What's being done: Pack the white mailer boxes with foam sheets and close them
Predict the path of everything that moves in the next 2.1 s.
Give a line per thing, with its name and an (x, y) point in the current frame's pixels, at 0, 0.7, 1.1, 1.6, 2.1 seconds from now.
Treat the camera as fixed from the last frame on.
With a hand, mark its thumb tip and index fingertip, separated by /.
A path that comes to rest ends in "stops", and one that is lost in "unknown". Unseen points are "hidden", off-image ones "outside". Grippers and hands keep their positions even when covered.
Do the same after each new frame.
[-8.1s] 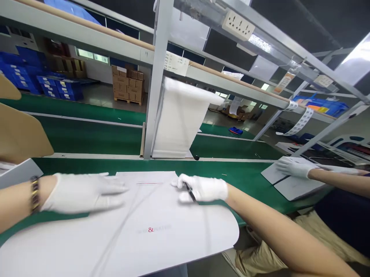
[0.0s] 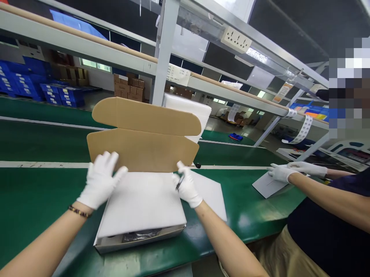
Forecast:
white mailer box: (143, 202) (142, 209) (144, 220) (145, 186) (144, 191)
black pen: (172, 204) (175, 212) (178, 218) (161, 200) (182, 198)
left hand: (119, 163)/(109, 153) (111, 167)/(120, 161) (130, 238)/(137, 205) (132, 209)/(139, 189) (121, 190)/(106, 183)

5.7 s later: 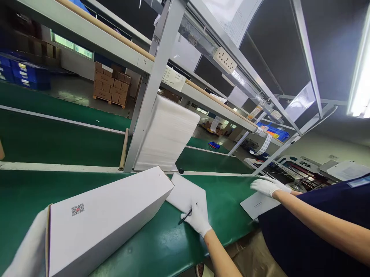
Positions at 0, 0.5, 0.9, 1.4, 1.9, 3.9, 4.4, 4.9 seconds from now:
white mailer box: outside outside outside hidden (94, 237) hidden hidden (121, 243)
white foam sheet: (188, 196) (181, 196) (175, 196) (167, 195) (109, 205) (105, 230) (125, 213) hidden
black pen: (187, 215) (182, 216) (177, 216) (172, 217) (130, 269) hidden hidden (154, 245)

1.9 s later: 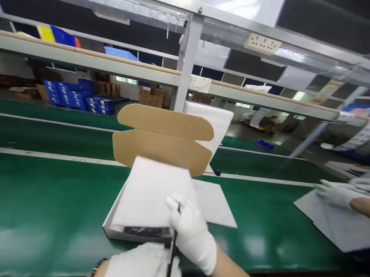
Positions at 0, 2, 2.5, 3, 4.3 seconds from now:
white mailer box: (149, 204) hidden hidden (165, 215) (162, 190)
white foam sheet: (155, 194) (153, 215) (167, 205) hidden hidden
black pen: (173, 242) hidden hidden (192, 233) (190, 217)

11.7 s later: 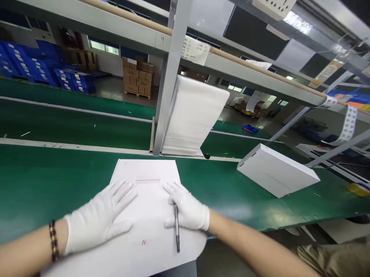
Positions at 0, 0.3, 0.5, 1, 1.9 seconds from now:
white mailer box: (145, 208) (146, 205) (146, 185) (150, 180) (151, 168)
black pen: (176, 225) (169, 229) (162, 212) (186, 199) (177, 196)
left hand: (130, 219)/(135, 192) (132, 232)/(138, 198) (135, 217)/(145, 189) (137, 187)/(127, 166) (126, 188)/(127, 175)
right hand: (162, 224)/(165, 198) (159, 237)/(163, 205) (157, 220)/(162, 197) (174, 182)/(178, 174) (171, 187)/(178, 184)

